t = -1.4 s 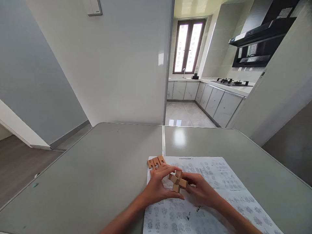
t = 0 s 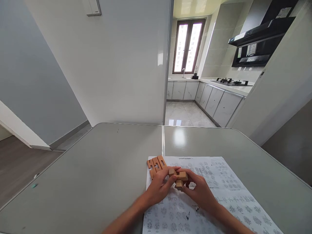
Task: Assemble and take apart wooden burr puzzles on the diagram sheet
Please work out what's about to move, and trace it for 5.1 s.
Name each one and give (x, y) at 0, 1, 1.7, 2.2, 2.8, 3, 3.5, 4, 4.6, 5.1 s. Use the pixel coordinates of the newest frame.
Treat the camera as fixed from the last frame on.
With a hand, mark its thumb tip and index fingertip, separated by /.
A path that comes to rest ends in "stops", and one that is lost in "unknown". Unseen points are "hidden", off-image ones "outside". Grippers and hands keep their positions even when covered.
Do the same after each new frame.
light wooden notched block with dark marking: (172, 173) (166, 165) (170, 167) (171, 169) (173, 173) (173, 173) (169, 173) (170, 173) (170, 177) (172, 179)
light wooden notched block: (182, 176) (172, 167) (176, 173) (178, 179) (179, 180) (179, 181) (176, 185) (177, 183) (176, 182) (179, 178)
light wooden notched block: (179, 185) (178, 181) (181, 176) (181, 176) (181, 176) (181, 176) (181, 176) (182, 175) (183, 176) (186, 179)
left hand: (177, 175)/(182, 170) (167, 163)/(171, 166) (172, 169)/(176, 171) (176, 172)/(177, 173) (180, 179)/(175, 176) (180, 179)/(174, 176) (178, 176)/(171, 173) (175, 171)/(175, 168) (172, 170)/(172, 163) (175, 176)/(177, 170)
right hand: (179, 184)/(176, 174) (175, 186)/(176, 173) (181, 175)/(178, 177) (179, 185)/(182, 187) (178, 184)/(182, 186) (179, 185)/(183, 187) (176, 190)/(183, 194) (179, 187)/(183, 191) (182, 175)/(183, 179) (185, 166)/(188, 177)

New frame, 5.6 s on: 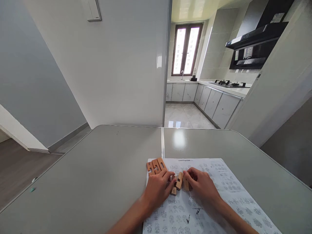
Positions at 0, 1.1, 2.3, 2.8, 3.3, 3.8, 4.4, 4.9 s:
light wooden notched block with dark marking: (174, 187) (173, 186) (171, 188) (170, 188) (168, 190) (164, 187) stops
light wooden notched block: (179, 181) (178, 181) (174, 185) (174, 185) (172, 187) (169, 184) stops
light wooden notched block: (186, 183) (183, 180) (180, 186) (179, 185) (177, 185) (173, 183) stops
left hand: (175, 180)/(176, 176) (184, 201)/(179, 173) (183, 201)/(178, 173) (182, 199)/(178, 174) (182, 198)/(180, 175) (166, 168)/(165, 163) (140, 150)/(141, 152) (140, 149)/(141, 152)
right hand: (184, 171)/(187, 181) (182, 174)/(180, 172) (180, 177)/(175, 177) (180, 178)/(176, 182) (179, 180)/(175, 183) (182, 176)/(179, 179) stops

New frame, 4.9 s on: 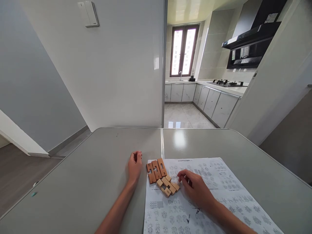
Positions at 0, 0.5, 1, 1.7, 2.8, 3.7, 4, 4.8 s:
flat reddish-brown notched piece: (151, 173) (151, 173) (151, 173) (151, 173) (151, 173) (152, 168) (150, 171) (146, 181)
flat reddish-brown notched piece: (156, 170) (156, 170) (156, 170) (156, 170) (156, 170) (156, 169) (154, 171) (149, 175)
flat reddish-brown slotted piece: (162, 167) (162, 167) (162, 167) (162, 167) (162, 167) (162, 167) (163, 171) (149, 168)
left hand: (140, 151)/(141, 154) (140, 151)/(141, 154) (140, 152)/(141, 154) (140, 152)/(141, 154) (142, 151)/(143, 154) (160, 165)/(162, 160) (161, 167)/(167, 166) (149, 169)/(149, 168)

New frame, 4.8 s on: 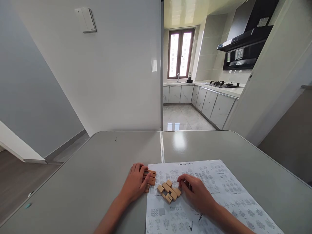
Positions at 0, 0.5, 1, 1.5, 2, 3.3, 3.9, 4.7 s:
flat reddish-brown notched piece: (147, 188) (148, 186) (147, 187) (147, 186) (147, 186) (146, 175) stops
flat reddish-brown notched piece: (150, 181) (150, 179) (149, 179) (149, 179) (148, 179) (146, 173) stops
left hand: (149, 174)/(150, 173) (149, 173)/(149, 172) (148, 173)/(149, 172) (148, 172)/(145, 175) (148, 172)/(145, 176) (145, 172)/(143, 177) stops

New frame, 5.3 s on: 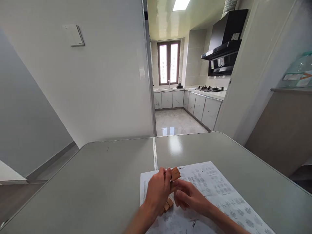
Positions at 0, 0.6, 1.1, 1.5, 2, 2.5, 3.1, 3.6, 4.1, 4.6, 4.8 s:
flat reddish-brown notched piece: (174, 176) (162, 168) (168, 171) (175, 184) (176, 180) (175, 183) (177, 189) (177, 191) (180, 192) (186, 177) (188, 177)
flat reddish-brown notched piece: (174, 175) (172, 182) (174, 176) (175, 172) (176, 170) (177, 171) (174, 173) (174, 174) (171, 172) (168, 174) (171, 177)
flat reddish-brown slotted piece: (173, 172) (159, 166) (163, 168) (168, 170) (165, 170) (169, 171) (173, 173) (175, 172) (174, 172) (169, 172) (172, 177)
left hand: (168, 168)/(168, 181) (158, 163)/(161, 174) (163, 168)/(165, 173) (170, 173)/(170, 175) (168, 174)/(169, 163) (171, 178)/(167, 162) (174, 181)/(173, 164) (174, 180)/(176, 165) (173, 175)/(175, 164) (168, 172)/(159, 157) (172, 177)/(166, 162)
right hand: (174, 191)/(171, 193) (178, 178)/(177, 186) (180, 175)/(174, 176) (182, 173)/(175, 174) (182, 172)/(178, 175) (180, 175)/(175, 174) (178, 178)/(173, 175) (178, 179)/(173, 181) (176, 182)/(174, 187) (186, 169)/(184, 167) (188, 169)/(184, 171)

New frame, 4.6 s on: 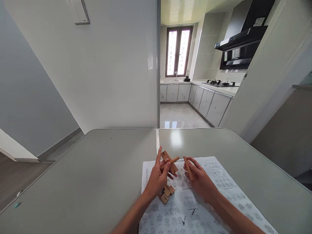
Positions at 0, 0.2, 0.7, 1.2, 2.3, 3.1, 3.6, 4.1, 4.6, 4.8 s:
flat reddish-brown notched piece: (188, 168) (190, 168) (187, 172) (186, 173) (191, 168) (193, 163) (186, 168) (181, 177) (177, 174) (177, 175)
flat reddish-brown notched piece: (170, 163) (172, 166) (176, 167) (175, 172) (181, 165) (184, 177) (180, 185) (175, 183) stops
flat reddish-brown slotted piece: (171, 162) (173, 167) (178, 173) (177, 173) (176, 166) (178, 174) (176, 179) (173, 177) stops
left hand: (170, 162)/(162, 147) (174, 166)/(169, 152) (177, 176)/(179, 159) (178, 178)/(179, 162) (174, 166)/(177, 166) (176, 168)/(174, 167) (177, 170)/(175, 168) (174, 167)/(172, 166) (170, 164)/(170, 165) (171, 164)/(171, 165)
right hand: (189, 161)/(186, 159) (190, 160)/(186, 162) (187, 165)/(179, 161) (185, 166)/(179, 168) (192, 161)/(190, 158) (193, 159)/(196, 171) (189, 166)/(183, 171) (184, 171)/(179, 174) (185, 171)/(178, 171) (184, 171)/(177, 172)

